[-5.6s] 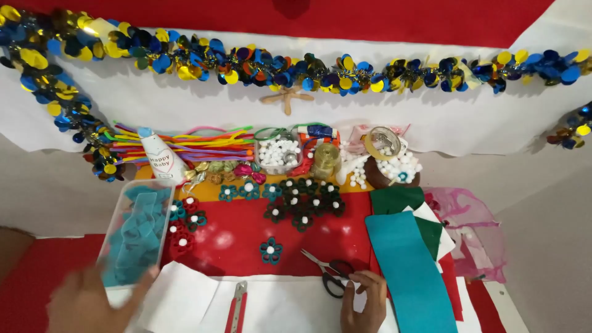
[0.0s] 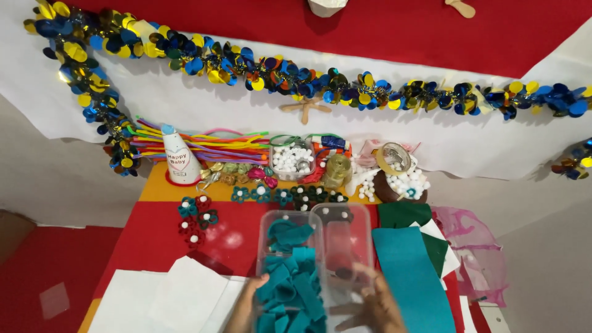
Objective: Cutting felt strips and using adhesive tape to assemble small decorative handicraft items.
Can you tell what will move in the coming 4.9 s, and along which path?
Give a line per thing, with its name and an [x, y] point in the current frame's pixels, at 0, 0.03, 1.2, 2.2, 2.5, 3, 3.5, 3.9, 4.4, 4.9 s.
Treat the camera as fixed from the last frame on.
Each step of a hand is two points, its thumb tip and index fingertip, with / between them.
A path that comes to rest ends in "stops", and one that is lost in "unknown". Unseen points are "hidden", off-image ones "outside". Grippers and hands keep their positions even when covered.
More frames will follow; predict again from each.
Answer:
clear plastic box of teal felt strips: [290, 276] [291, 276] [119, 231] [153, 225] stops
clear plastic lid: [344, 259] [340, 263] [138, 234] hidden hidden hidden hidden hidden hidden hidden
teal felt flower with white bead: hidden hidden [274, 252] [266, 235] [260, 219] stops
teal felt flower with white bead: [187, 206] [187, 206] [187, 206] [187, 206] hidden hidden hidden [218, 194] stops
red felt flower with white bead: [203, 201] [203, 201] [203, 201] [203, 201] [219, 201] [239, 202] [247, 209] stops
dark green felt flower with white bead: [207, 218] [207, 218] [207, 218] [207, 218] [207, 218] [207, 218] [207, 218] [207, 218] [211, 217] [229, 207]
left hand: [272, 276]/[266, 278] [274, 274]/[257, 279] [101, 217]/[107, 216] [153, 214]/[151, 204] [213, 201]/[204, 187] [235, 198]/[235, 195] [194, 207]/[199, 200] [217, 203]/[215, 188] [208, 223]/[211, 210] [230, 213]/[229, 199]
right hand: [364, 279]/[352, 265] [361, 279]/[349, 268] [322, 294]/[317, 286] [262, 242]/[263, 223] [256, 221]/[266, 204] [314, 221]/[316, 213] [320, 220]/[320, 215] [320, 221]/[319, 215] stops

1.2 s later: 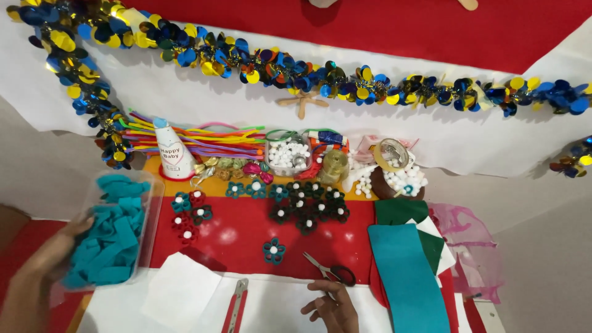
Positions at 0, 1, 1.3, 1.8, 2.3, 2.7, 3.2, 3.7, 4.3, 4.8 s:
clear plastic box of teal felt strips: [112, 231] [146, 227] stops
teal felt flower with white bead: [273, 251] [264, 233] [259, 218] stops
teal felt flower with white bead: [179, 201] [179, 201] hidden hidden hidden [216, 191] stops
red felt flower with white bead: [197, 196] [197, 196] [215, 198] [237, 200] [245, 206] stops
dark green felt flower with white bead: [201, 214] [201, 214] [201, 214] [201, 214] [201, 214] [201, 214] [209, 214] [227, 205] stops
red felt flower with white bead: [179, 221] [179, 221] [179, 221] [179, 221] [179, 221] [179, 221] [179, 221] [179, 221] [179, 221] [193, 217]
left hand: [96, 214]/[102, 213] [149, 212]/[147, 201] [211, 198]/[201, 184] [234, 195]/[234, 192] [191, 204]/[196, 197] [215, 200]/[213, 185] [205, 220]/[209, 207] [228, 210]/[228, 196] [242, 212]/[247, 197] [187, 219]/[191, 215]
right hand: [320, 294]/[315, 285] [261, 241]/[261, 221] [255, 220]/[264, 202] [313, 220]/[315, 212] [319, 219]/[320, 214] [319, 221]/[319, 215] stops

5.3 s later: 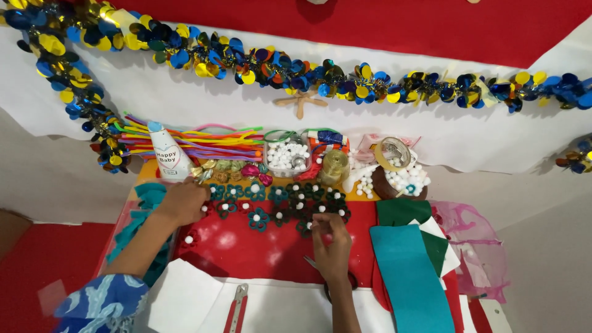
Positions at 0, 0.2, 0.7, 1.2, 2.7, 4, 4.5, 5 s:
red felt flower with white bead: [189, 240] [189, 240] [209, 225] stops
small teal felt strip: hidden hidden hidden hidden [285, 296] [295, 325] [288, 301] [282, 298]
left hand: [201, 213]/[202, 201] [200, 218]/[198, 202] [208, 231]/[207, 217] [168, 200]/[171, 196] [268, 282]/[271, 278] [307, 308]/[309, 286] [300, 293]/[298, 278] [290, 295]/[289, 288]
right hand: [316, 223]/[315, 218] [318, 222]/[316, 217] [319, 223]/[317, 218] [323, 222]/[322, 216] [302, 297]/[303, 282] [310, 298]/[314, 287] [303, 292]/[306, 286] [352, 235]/[347, 234]

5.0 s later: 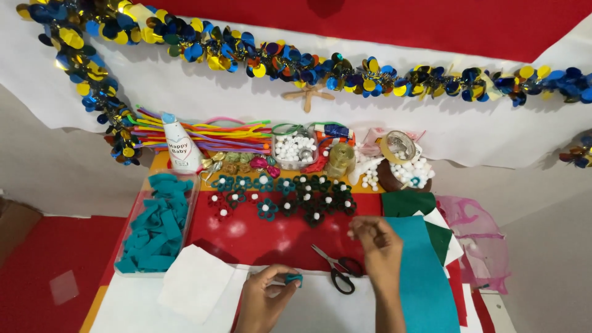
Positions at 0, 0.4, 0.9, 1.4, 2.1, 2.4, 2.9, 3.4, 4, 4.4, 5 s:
roll of yellowish adhesive tape: [399, 147] [399, 147] [399, 147] [406, 143] [333, 278] [320, 258] [315, 271] [307, 275] [313, 318] [307, 327] [315, 321]
left hand: [298, 281]/[297, 275] [296, 289]/[297, 283] [294, 286]/[296, 279] [303, 299]/[293, 266] [305, 277]/[308, 251] [293, 265]/[300, 253] [293, 280]/[303, 259] [286, 283]/[299, 272] [291, 323]/[286, 251] [316, 312]/[326, 296] [324, 322]/[326, 288]
right hand: [359, 224]/[354, 223] [383, 217]/[378, 216] [406, 173]/[404, 173] [417, 153]/[416, 150] [369, 262]/[356, 273] [341, 296]/[359, 262] [340, 289]/[346, 282] [350, 265]/[347, 268] [333, 298]/[328, 301] [357, 293]/[343, 287] [330, 294]/[325, 294]

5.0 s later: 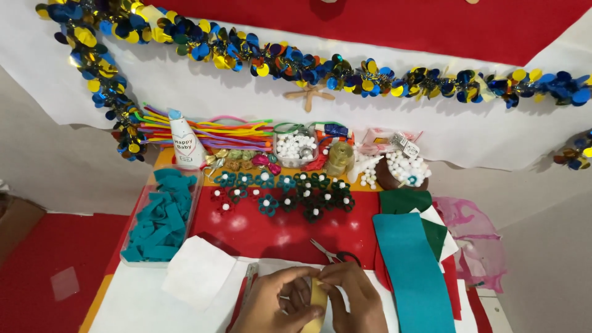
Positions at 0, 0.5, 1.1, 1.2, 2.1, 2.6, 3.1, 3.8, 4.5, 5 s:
roll of yellowish adhesive tape: [313, 305] [306, 294] [288, 287] [288, 287] [292, 291] [291, 292] [298, 297] [287, 311] stops
black-handled scissors: [334, 258] [334, 258] [337, 262] [337, 257] [332, 274] [339, 277] [336, 274] [338, 275] [323, 292] [313, 294]
left hand: [321, 308]/[323, 277] [312, 280]/[306, 278] [297, 257]/[294, 271] [296, 257]/[294, 271] [300, 263]/[300, 274] [299, 265]/[300, 276] [299, 267]/[297, 282] [287, 267]/[294, 258] [289, 256]/[294, 251] [286, 259]/[290, 254]
right hand: [327, 281]/[323, 281] [322, 265]/[320, 262] [347, 278]/[352, 266] [345, 275]/[349, 268] [347, 309]/[341, 264] [349, 301]/[344, 272] [346, 291]/[342, 270] [344, 295]/[343, 275] [321, 312]/[323, 304] unknown

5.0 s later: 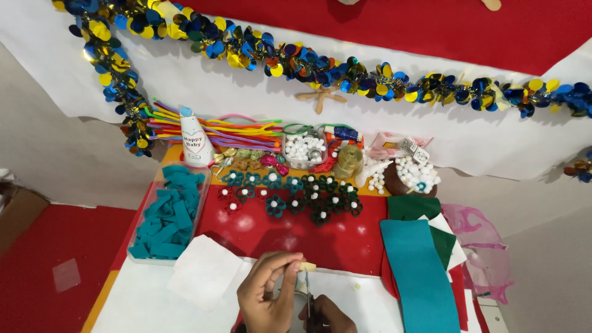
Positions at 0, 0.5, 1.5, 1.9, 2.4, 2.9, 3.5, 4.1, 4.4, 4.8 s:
black-handled scissors: [319, 298] [309, 300] [311, 306] [319, 312] [304, 302] [308, 301] [311, 303] [305, 311] [307, 311] [325, 322]
small piece of yellowish tape: [307, 266] [305, 266] [285, 265] [286, 272] [279, 270] [281, 275] [273, 270] hidden hidden hidden
tiny snippet of yellowish tape: hidden hidden [294, 280] [296, 287] [298, 270] [301, 271] [308, 270] [293, 269] [295, 269] [288, 260]
left hand: [295, 262]/[299, 257] [294, 262]/[298, 257] [294, 272]/[294, 257] [294, 283]/[295, 268] [295, 271]/[287, 264] [299, 272]/[290, 272] [290, 269]/[281, 266] [297, 279]/[283, 261] [300, 275]/[281, 263] [293, 267]/[275, 260]

